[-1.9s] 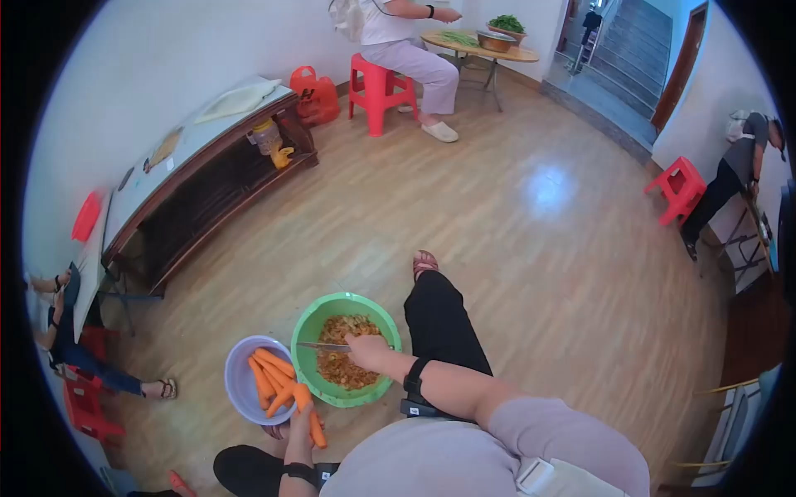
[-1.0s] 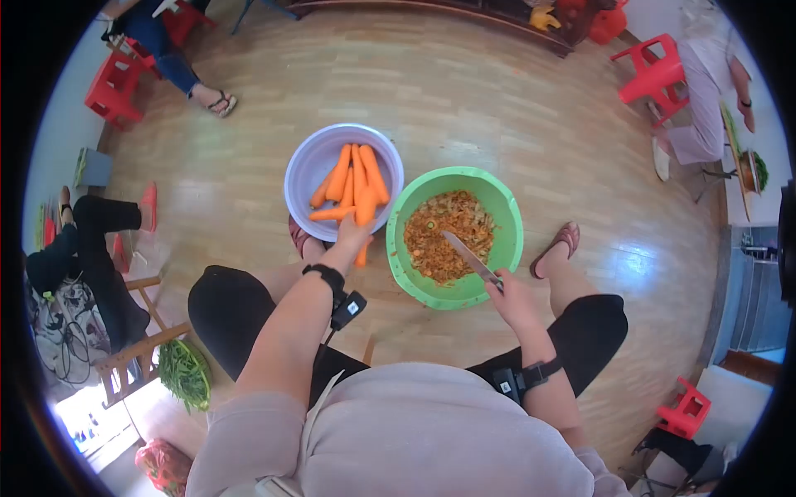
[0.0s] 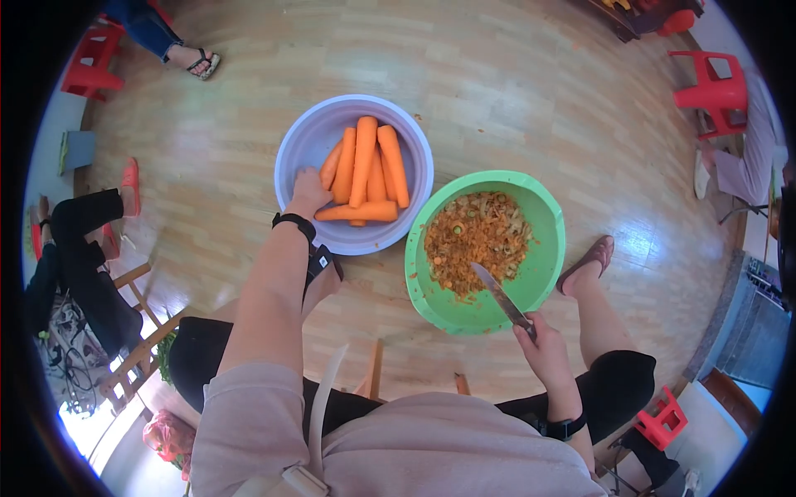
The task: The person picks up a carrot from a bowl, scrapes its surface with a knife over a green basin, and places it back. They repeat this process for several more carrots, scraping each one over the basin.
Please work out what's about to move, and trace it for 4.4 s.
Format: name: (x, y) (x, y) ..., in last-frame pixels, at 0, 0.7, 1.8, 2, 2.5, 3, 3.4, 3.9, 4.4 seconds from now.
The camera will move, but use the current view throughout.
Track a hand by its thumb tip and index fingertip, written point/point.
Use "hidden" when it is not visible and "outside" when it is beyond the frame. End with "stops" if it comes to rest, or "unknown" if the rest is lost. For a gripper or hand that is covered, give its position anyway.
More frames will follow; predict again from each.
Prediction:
kitchen knife: (504, 299) (514, 317) (530, 309) (554, 300) (597, 327) (547, 333) (512, 331) (576, 303) (547, 301)
thick orange carrot: (328, 170) (353, 174) (467, 261) (457, 262) (508, 315) (495, 313) (500, 319) (490, 327) (483, 312)
left hand: (326, 196)/(314, 176) (366, 257)/(361, 224) (485, 346)/(473, 321) (483, 332)/(472, 310) (519, 375)/(516, 350) (502, 370)/(499, 341) (502, 378)/(504, 347) (491, 385)/(494, 355) (487, 375)/(491, 340)
right hand: (519, 329)/(525, 319) (529, 352)/(536, 343) (530, 340)/(537, 330) (548, 334)/(539, 328) (586, 351)/(568, 350) (550, 367)/(543, 355) (531, 363)/(532, 348) (572, 337)/(569, 335) (553, 335)/(557, 328)

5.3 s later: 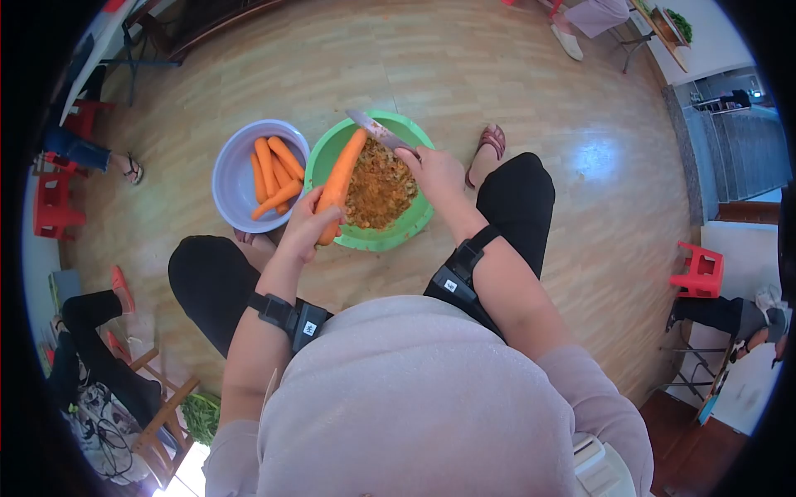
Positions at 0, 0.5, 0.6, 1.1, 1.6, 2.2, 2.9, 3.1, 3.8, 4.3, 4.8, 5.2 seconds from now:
kitchen knife: (383, 134) (357, 154) (384, 132) (329, 182) (367, 146) (375, 143) (333, 175) (330, 186) (325, 199) (376, 144) (374, 150) (357, 159)
thick orange carrot: (340, 185) (338, 182) (345, 189) (342, 185) (339, 194) (339, 191) (332, 188) (336, 191) (335, 187) (335, 191) (343, 201) (335, 193)
left hand: (341, 210)/(340, 190) (338, 202)/(342, 184) (342, 209)/(345, 191) (342, 205)/(343, 191) (342, 212)/(340, 193) (338, 213)/(339, 197) (338, 216)/(333, 193) (342, 220)/(335, 193) (337, 211)/(336, 200) (334, 217)/(337, 199) (343, 232)/(342, 207) (340, 218)/(338, 198)
right hand: (397, 152)/(415, 162) (373, 171)/(394, 176) (395, 153)/(414, 164) (357, 197)/(378, 197) (388, 165)/(402, 174) (392, 162)/(407, 169) (361, 187)/(383, 192) (355, 196)/(376, 198) (353, 209)/(373, 208) (392, 163)/(407, 168) (389, 165)/(408, 174) (380, 173)/(393, 181)

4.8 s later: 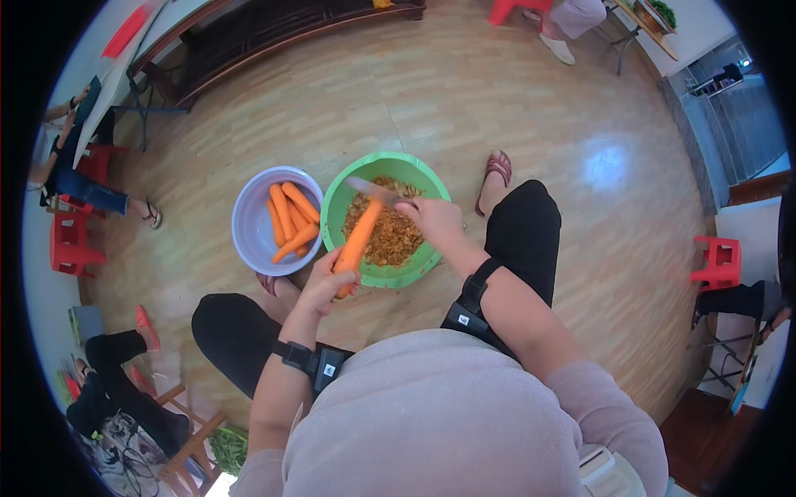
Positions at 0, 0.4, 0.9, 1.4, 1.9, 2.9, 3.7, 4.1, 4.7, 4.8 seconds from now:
kitchen knife: (381, 194) (366, 205) (381, 188) (345, 237) (376, 196) (385, 192) (344, 241) (383, 183) (381, 188) (378, 194)
right hand: (396, 208)/(415, 213) (388, 216)/(402, 222) (399, 204)/(415, 207) (371, 241)/(386, 238) (396, 212)/(411, 218) (400, 205)/(420, 210) (365, 244)/(379, 241) (398, 200)/(418, 207) (398, 206)/(415, 212) (396, 210)/(416, 215)

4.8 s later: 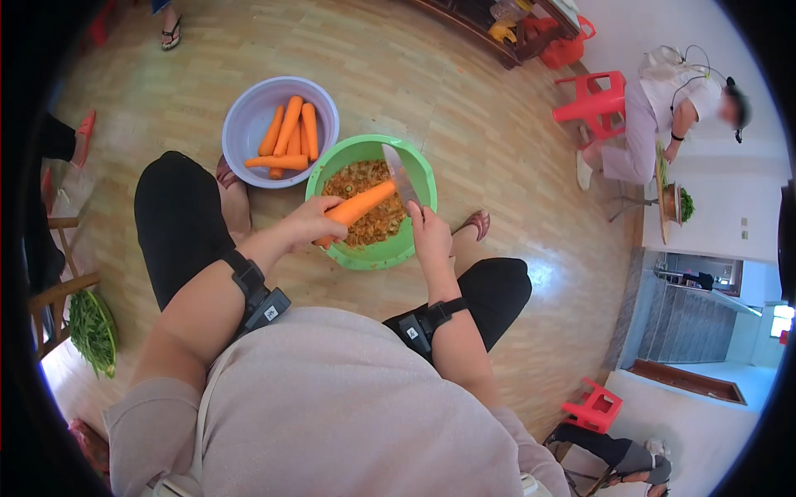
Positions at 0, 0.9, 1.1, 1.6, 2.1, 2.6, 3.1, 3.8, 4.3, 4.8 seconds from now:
kitchen knife: (402, 180) (419, 174) (406, 187) (374, 191) (373, 188) (389, 176) (371, 185) (359, 194) (397, 179) (388, 185)
right hand: (410, 205)/(417, 219) (425, 201)/(422, 218) (418, 209)/(425, 226) (385, 211)/(384, 216) (384, 209)/(393, 218) (400, 203)/(411, 213) (386, 209)/(402, 221) (375, 216)/(386, 224) (404, 205)/(409, 216) (396, 208)/(407, 221)

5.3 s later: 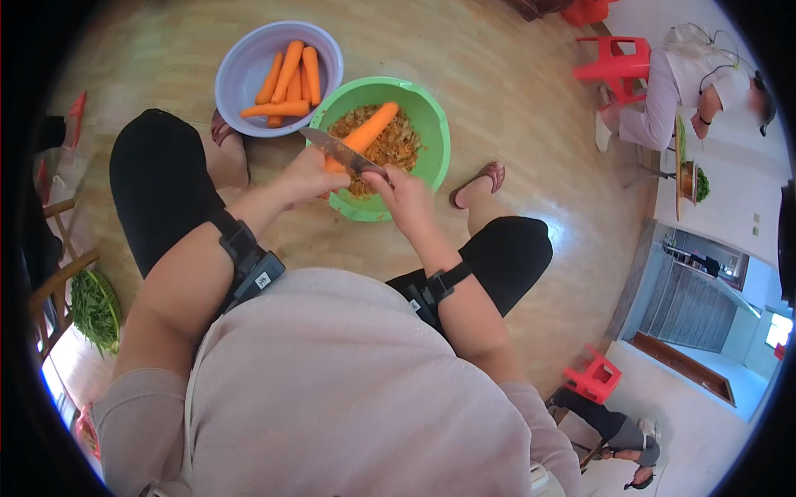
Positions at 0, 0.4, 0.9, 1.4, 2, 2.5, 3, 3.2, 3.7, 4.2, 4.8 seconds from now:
kitchen knife: (347, 155) (395, 127) (410, 128) (416, 131) (408, 136) (409, 140) (360, 144) (338, 156) (340, 148) (355, 142) (347, 150)
thick orange carrot: (356, 144) (357, 146) (352, 149) (364, 153) (358, 157) (361, 156) (346, 149) (347, 150) (342, 136) (343, 136) (348, 146)
left hand: (345, 184)/(348, 159) (346, 179)/(349, 150) (340, 183)/(343, 156) (342, 190)/(347, 161) (341, 191)/(342, 162) (338, 190)/(342, 154) (341, 173)/(341, 156) (338, 175)/(339, 156) (334, 168)/(333, 144) (335, 167)/(334, 145) (341, 166)/(341, 151)
right hand: (365, 176)/(378, 182) (404, 156)/(416, 167) (417, 152)/(428, 164) (424, 155)/(435, 172) (418, 158)/(430, 174) (419, 161)/(430, 174) (376, 169)/(384, 175) (362, 177)/(374, 182) (362, 172)/(377, 181) (374, 166)/(388, 178) (367, 174)/(378, 183)

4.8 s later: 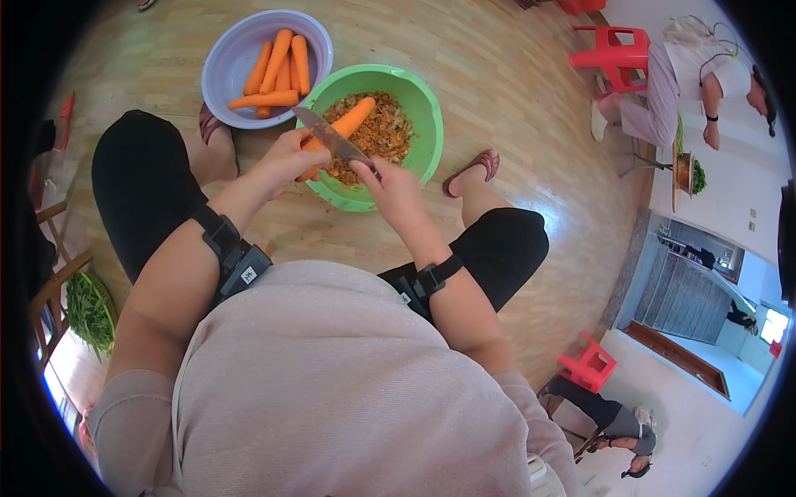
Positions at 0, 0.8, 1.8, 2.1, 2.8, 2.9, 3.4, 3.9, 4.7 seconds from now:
kitchen knife: (335, 140) (339, 134) (337, 143) (405, 117) (410, 121) (402, 117) (407, 126) (411, 130) (377, 123)
thick orange carrot: (336, 137) (339, 129) (345, 134) (350, 144) (349, 144) (344, 141) (351, 144) (356, 144) (345, 141)
left hand: (328, 157)/(329, 141) (331, 160)/(332, 138) (332, 160)/(335, 145) (333, 166)/(342, 151) (327, 173)/(335, 146) (325, 170)/(332, 142) (325, 176)/(331, 146) (331, 176)/(338, 146) (335, 161)/(339, 151)
right hand: (355, 165)/(367, 174) (359, 160)/(375, 165) (356, 166)/(368, 169) (409, 142)/(421, 156) (416, 144)/(426, 161) (409, 144)/(420, 161) (414, 147)/(422, 162) (416, 148)/(425, 164) (386, 149)/(395, 160)

